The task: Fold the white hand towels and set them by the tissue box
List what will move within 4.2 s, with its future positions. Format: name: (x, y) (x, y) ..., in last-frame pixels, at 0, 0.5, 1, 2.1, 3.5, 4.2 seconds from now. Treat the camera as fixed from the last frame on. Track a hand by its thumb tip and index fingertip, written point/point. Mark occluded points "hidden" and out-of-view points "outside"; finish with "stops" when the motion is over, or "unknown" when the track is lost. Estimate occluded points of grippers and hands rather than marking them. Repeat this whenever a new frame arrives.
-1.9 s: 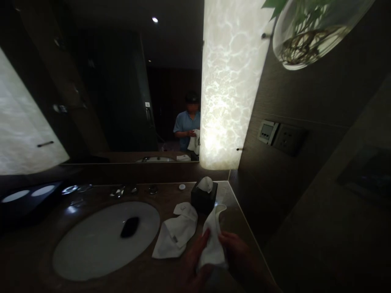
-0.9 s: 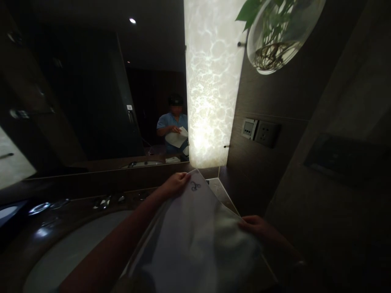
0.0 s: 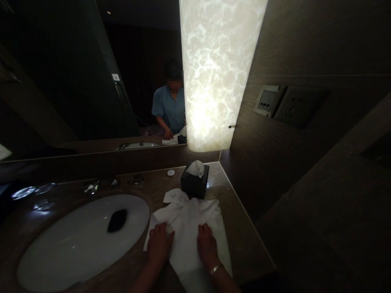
white hand towel: (192, 240) (192, 236) (209, 238) (209, 235) (208, 226) (213, 212)
right hand: (205, 236)/(198, 227) (208, 212)/(204, 205) (228, 242)/(227, 232) (230, 247)/(229, 255) (217, 238)/(213, 229) (207, 216)/(204, 210)

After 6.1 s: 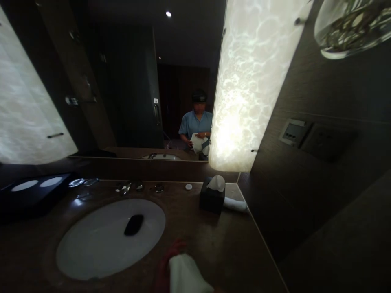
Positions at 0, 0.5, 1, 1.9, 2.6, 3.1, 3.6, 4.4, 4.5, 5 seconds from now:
white hand towel: hidden hidden outside (197, 268) (198, 264) (193, 270) (205, 267) (205, 262) (205, 261) (205, 271)

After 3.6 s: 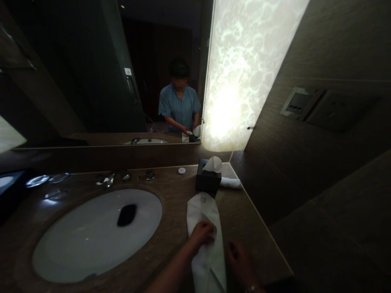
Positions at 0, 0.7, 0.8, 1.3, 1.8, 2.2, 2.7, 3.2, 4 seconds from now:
white hand towel: (206, 243) (205, 238) (206, 236) (207, 245) (206, 226) (207, 224) (206, 225) (205, 215) (208, 215)
left hand: (209, 224)/(209, 226) (186, 273)/(196, 258) (187, 263)/(197, 248) (187, 264)/(197, 254) unknown
right hand: (230, 249)/(227, 244) (218, 224)/(215, 216) (220, 225)/(216, 217) (227, 254)/(218, 247) (223, 238)/(222, 238) (222, 232)/(220, 225) (224, 249)/(215, 238) (219, 229)/(213, 227) (213, 226)/(210, 221)

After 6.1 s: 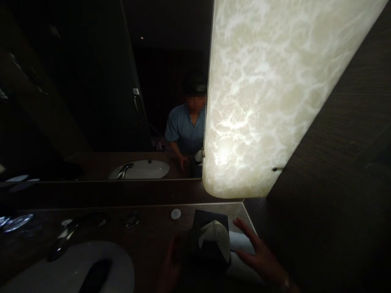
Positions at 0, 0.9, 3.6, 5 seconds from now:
white paper tissue: (214, 237) outside (213, 215) (213, 236)
left hand: (184, 255)/(178, 235) (202, 243)/(203, 220) (213, 239)/(213, 214) (202, 236)/(212, 232)
right hand: (236, 254)/(234, 220) outside (212, 228)/(219, 207) (224, 237)/(215, 231)

